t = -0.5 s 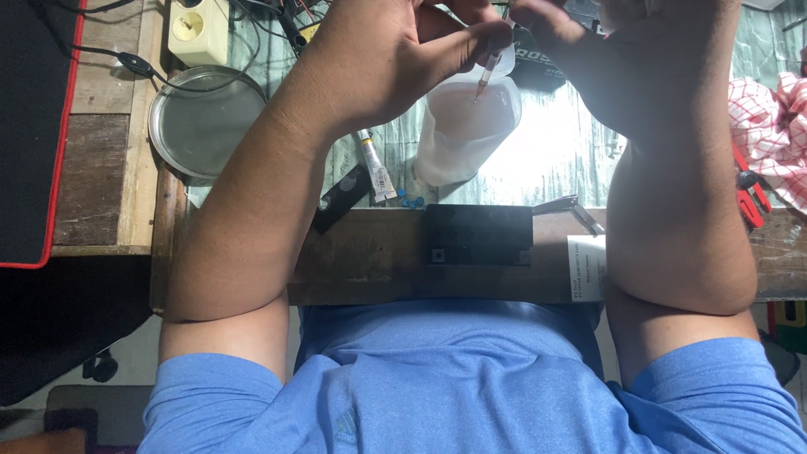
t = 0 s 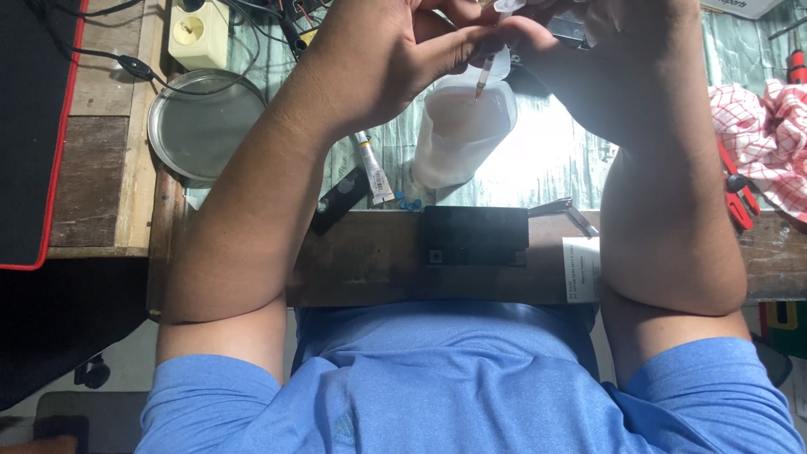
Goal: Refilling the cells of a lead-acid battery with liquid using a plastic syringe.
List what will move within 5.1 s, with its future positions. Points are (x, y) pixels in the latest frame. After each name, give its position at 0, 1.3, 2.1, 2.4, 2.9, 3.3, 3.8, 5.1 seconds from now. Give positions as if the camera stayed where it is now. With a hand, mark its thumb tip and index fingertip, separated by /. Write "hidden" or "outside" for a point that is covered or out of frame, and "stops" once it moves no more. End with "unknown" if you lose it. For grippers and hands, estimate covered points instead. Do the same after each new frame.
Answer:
thin clear plastic syringe: (494, 43) hidden (633, 218) (615, 222) (607, 226) (601, 227) (591, 229) (505, 41)
left hand: (486, 37)/(474, 21) (453, 15)/(378, 55) (412, 251)/(395, 234) (406, 269)/(389, 244) (422, 278)/(391, 238) (421, 277)/(392, 239) (417, 278)/(390, 239) (514, 65)/(499, 33)

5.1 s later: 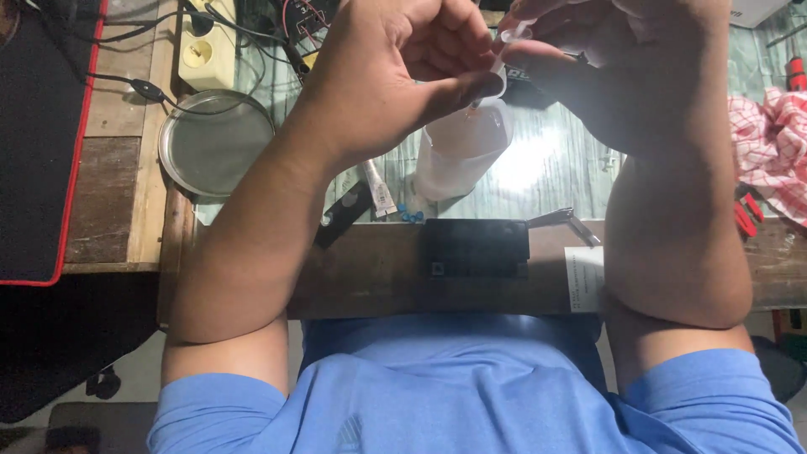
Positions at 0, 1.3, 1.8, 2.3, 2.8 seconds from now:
left hand: (505, 85)/(490, 55) (489, 82)/(446, 78) (486, 84)/(447, 77) (501, 80)/(446, 73) (503, 83)/(452, 66)

